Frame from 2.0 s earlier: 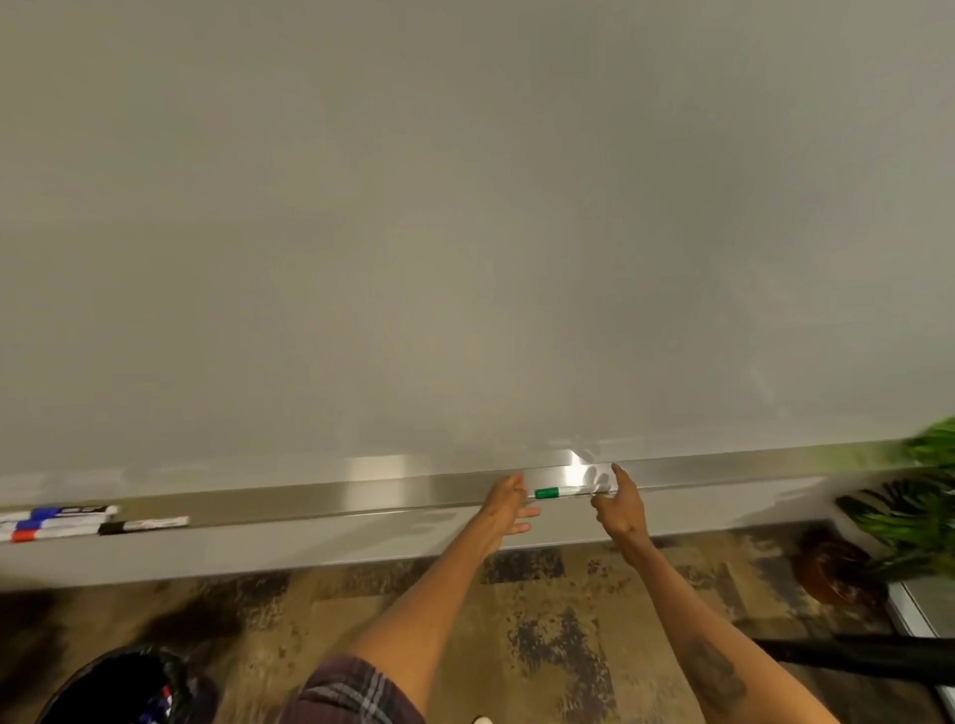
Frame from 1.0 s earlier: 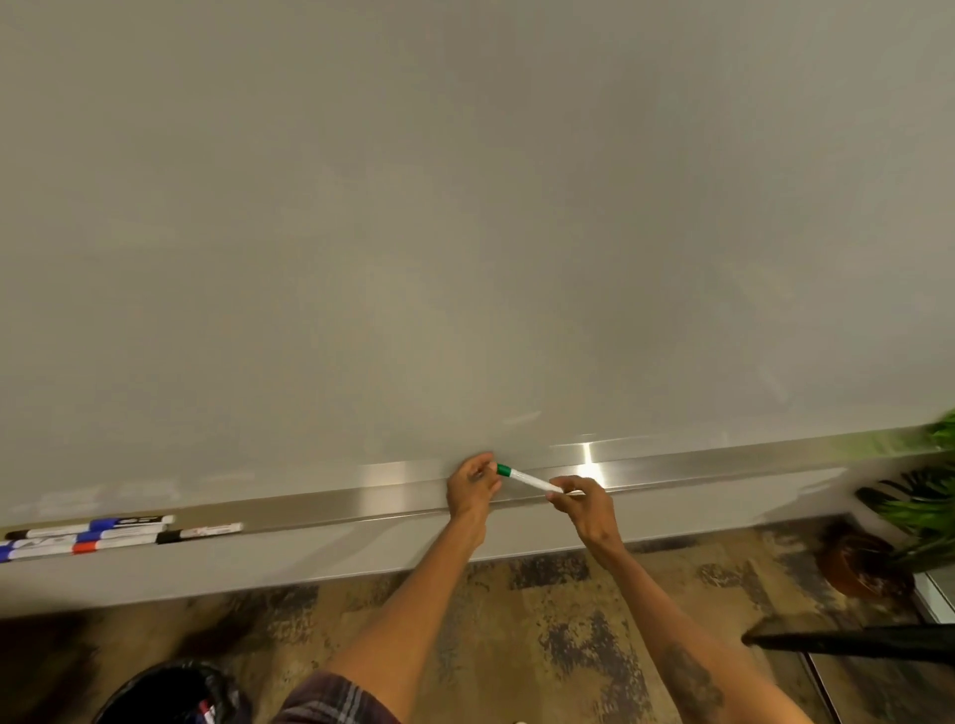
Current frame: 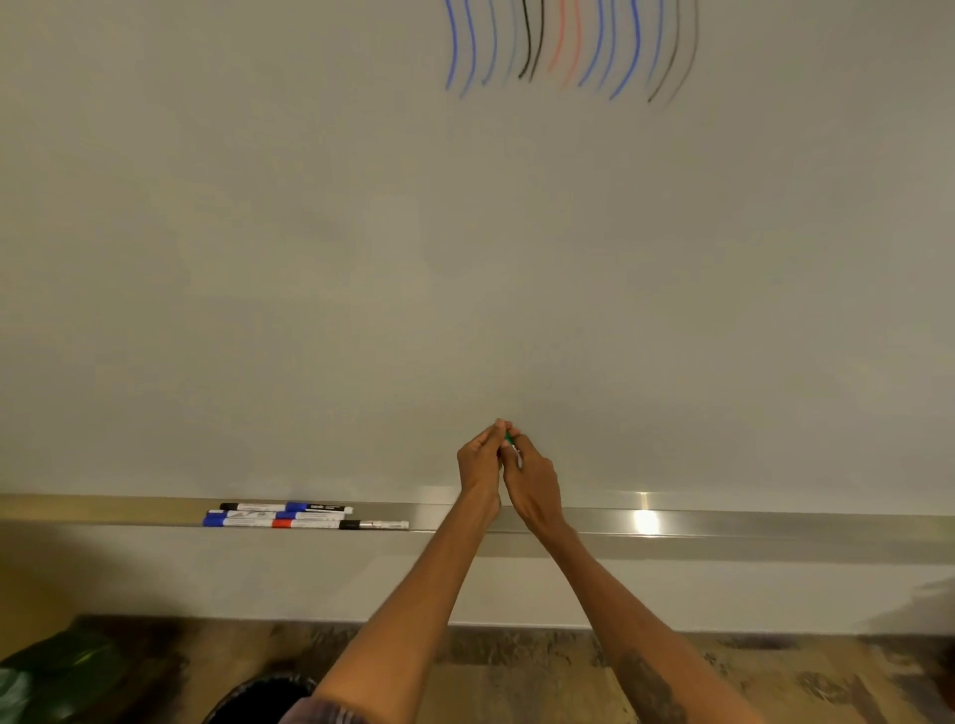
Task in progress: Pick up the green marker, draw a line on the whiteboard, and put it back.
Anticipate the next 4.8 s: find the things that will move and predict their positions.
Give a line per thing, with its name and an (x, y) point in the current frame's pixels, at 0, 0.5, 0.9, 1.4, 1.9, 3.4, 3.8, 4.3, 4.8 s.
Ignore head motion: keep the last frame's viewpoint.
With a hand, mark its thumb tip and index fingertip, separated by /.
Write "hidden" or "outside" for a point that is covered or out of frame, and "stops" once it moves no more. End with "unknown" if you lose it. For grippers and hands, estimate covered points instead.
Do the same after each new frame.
green marker: (516, 451) (495, 428) (493, 422) (488, 414) (477, 411) (496, 344) (532, 244) (525, 214) (478, 187)
green marker cap: (510, 439) (491, 417) (489, 412) (485, 404) (473, 403) (446, 325) (420, 206) (413, 103) (415, 107)
left hand: (505, 428)/(515, 432) (483, 402)/(493, 408) (482, 398)/(493, 408) (480, 390)/(487, 391) (467, 388)/(476, 392) (455, 329)/(460, 328) (431, 212)/(418, 193) (417, 107)/(395, 63) (416, 105)/(402, 64)
right hand: (508, 439)/(508, 426) (486, 416)/(489, 401) (484, 410)/(486, 397) (481, 404)/(474, 407) (470, 400)/(473, 408) (494, 340)/(501, 315) (524, 240)/(521, 218) (507, 187)/(495, 174) (472, 167)/(481, 144)

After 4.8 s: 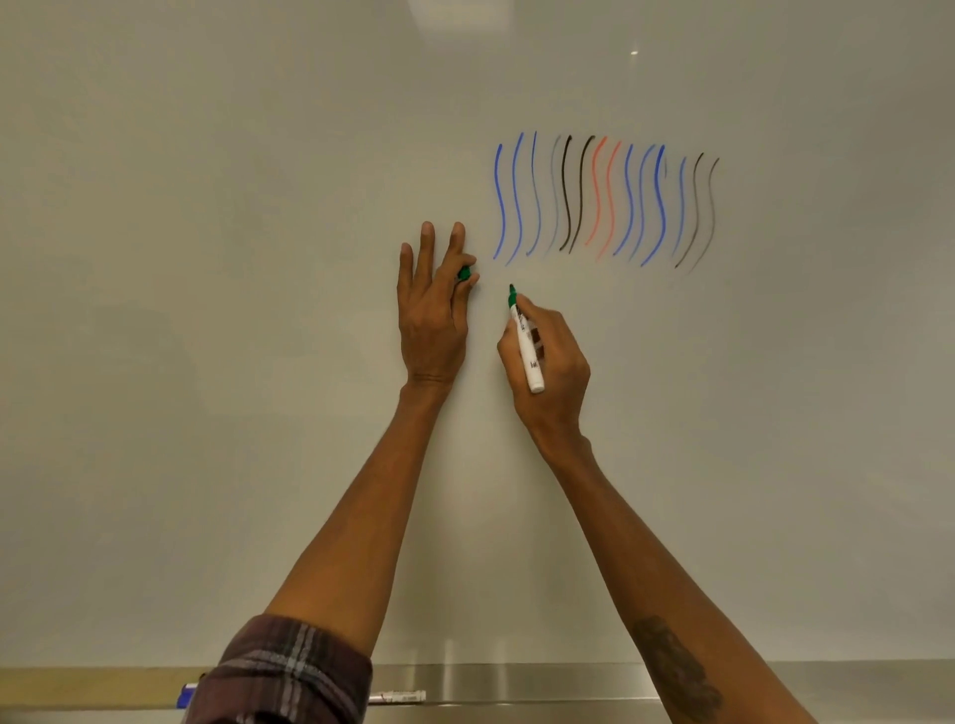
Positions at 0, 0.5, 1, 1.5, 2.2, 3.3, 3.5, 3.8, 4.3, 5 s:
green marker: (525, 342) (562, 323) (558, 422) (517, 476) (474, 526) (303, 692) outside outside outside outside
green marker cap: (464, 273) (463, 275) (458, 309) (442, 431) (429, 500) (273, 683) outside outside outside outside
left hand: (466, 272)/(453, 239) (467, 272)/(457, 244) (461, 317)/(452, 286) (430, 428)/(432, 410) (416, 486)/(428, 475) (260, 679)/(278, 656) outside outside outside outside
right hand: (519, 325)/(526, 304) (547, 312)/(554, 292) (534, 408)/(533, 392) (509, 461)/(495, 451) (466, 514)/(458, 503) (318, 696)/(310, 682) outside outside outside outside

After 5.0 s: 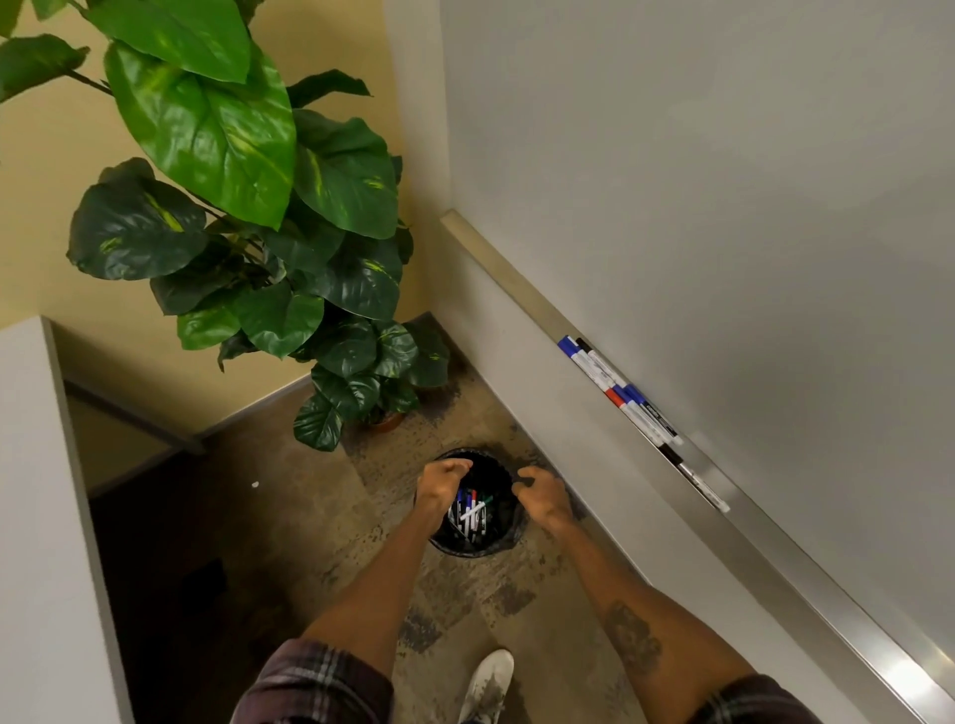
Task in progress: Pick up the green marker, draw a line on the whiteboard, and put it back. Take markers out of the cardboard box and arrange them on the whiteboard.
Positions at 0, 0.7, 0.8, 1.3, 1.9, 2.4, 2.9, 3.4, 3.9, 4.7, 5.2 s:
left hand: (464, 466)/(471, 468) (623, 475)/(611, 457) (646, 484)/(634, 461) (738, 542)/(726, 499) (922, 710)/(895, 636) outside outside unknown
right hand: (515, 485)/(520, 474) (648, 501)/(656, 484) (675, 511)/(683, 496) (785, 573)/(805, 556) outside outside unknown

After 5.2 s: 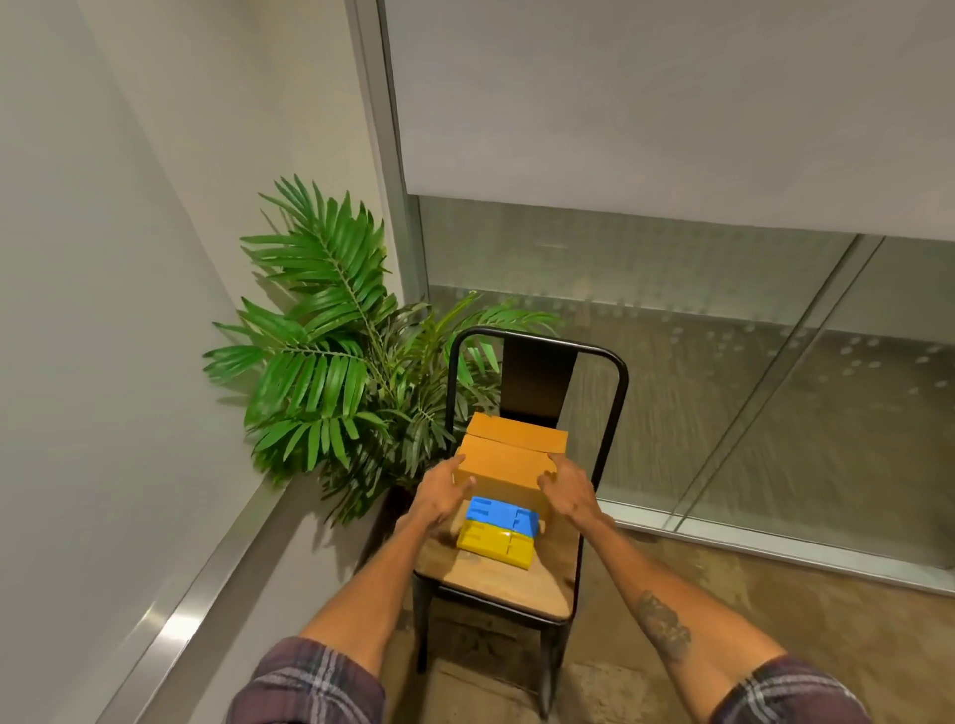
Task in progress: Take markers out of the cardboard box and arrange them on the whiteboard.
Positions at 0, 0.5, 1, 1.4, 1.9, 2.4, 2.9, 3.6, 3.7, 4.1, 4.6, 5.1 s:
left hand: (472, 479)/(460, 456) (480, 451)/(463, 436) (465, 413)/(471, 432) (459, 437)/(461, 440) (485, 455)/(478, 450) (499, 452)/(497, 437) (499, 456)/(484, 417) (441, 434)/(453, 408) (448, 431)/(460, 416) (475, 441)/(491, 403) (470, 436)/(491, 393) (464, 435)/(485, 394)
right hand: (541, 477)/(550, 456) (560, 456)/(556, 448) (571, 438)/(563, 450) (529, 471)/(530, 478) (517, 501)/(524, 465) (524, 451)/(538, 434) (525, 448)/(550, 418) (515, 449)/(536, 420) (523, 440)/(540, 418) (562, 435)/(571, 419) (579, 472)/(573, 448) (521, 468)/(526, 441)

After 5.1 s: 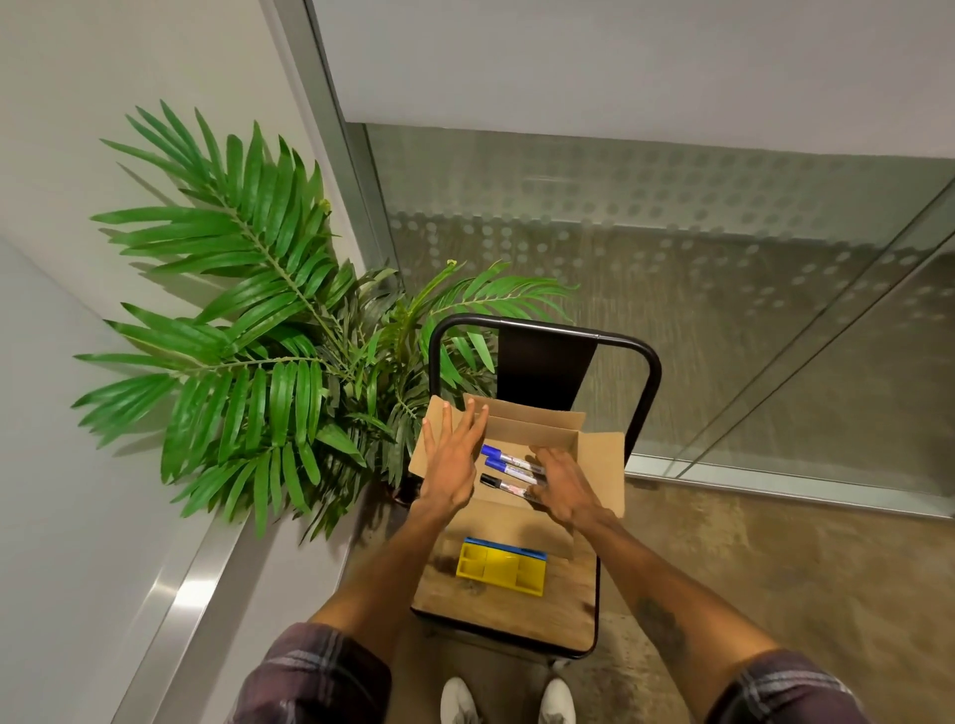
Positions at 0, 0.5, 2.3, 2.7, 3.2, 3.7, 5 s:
bunch of blue and black markers: (510, 472) (504, 467) (496, 487) (497, 477) (497, 485) (495, 477) (400, 489)
left hand: (455, 454)/(479, 401) (447, 469)/(476, 405) (454, 459)/(472, 403) (460, 453)/(474, 404) (459, 455)/(476, 402) (464, 457)/(474, 406) (380, 477)/(397, 473)
right hand: (528, 487)/(532, 449) (512, 477)/(518, 453) (512, 489)/(516, 492) (506, 492)/(505, 470) (501, 497)/(502, 468) (505, 490)/(506, 475) (377, 500)/(373, 496)

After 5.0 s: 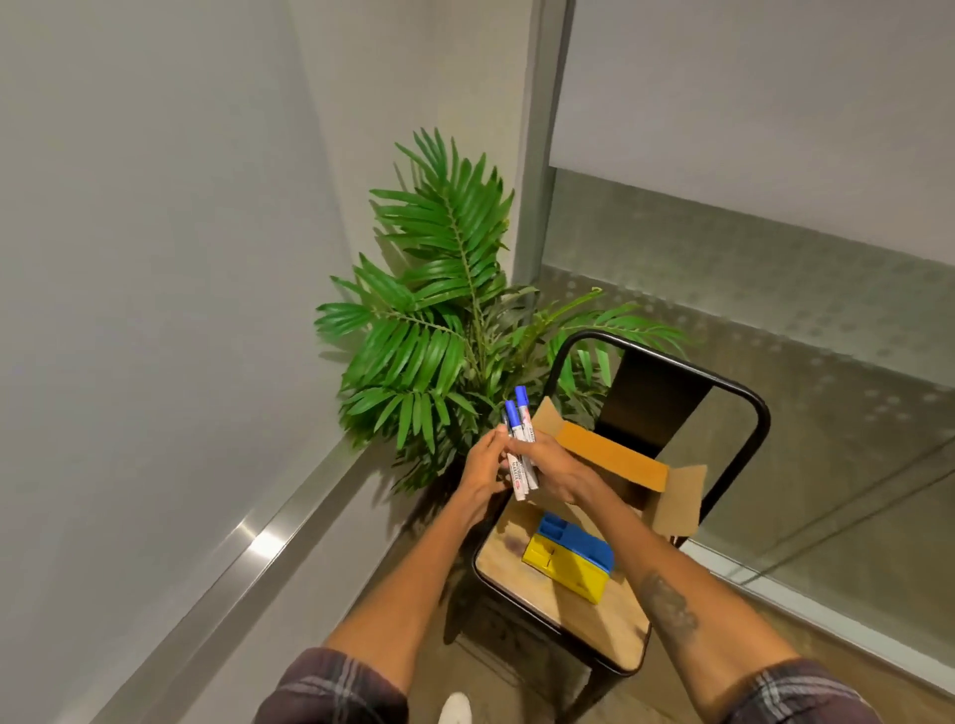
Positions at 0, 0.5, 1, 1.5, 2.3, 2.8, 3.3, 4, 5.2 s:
bunch of blue and black markers: (519, 445) (428, 566) outside outside hidden hidden hidden hidden hidden
blue-capped marker: (527, 425) (423, 536) outside outside hidden hidden hidden hidden hidden
left hand: (506, 431)/(515, 435) (423, 549)/(434, 549) outside outside unknown
right hand: (501, 446)/(495, 444) (417, 585)/(410, 587) outside outside unknown

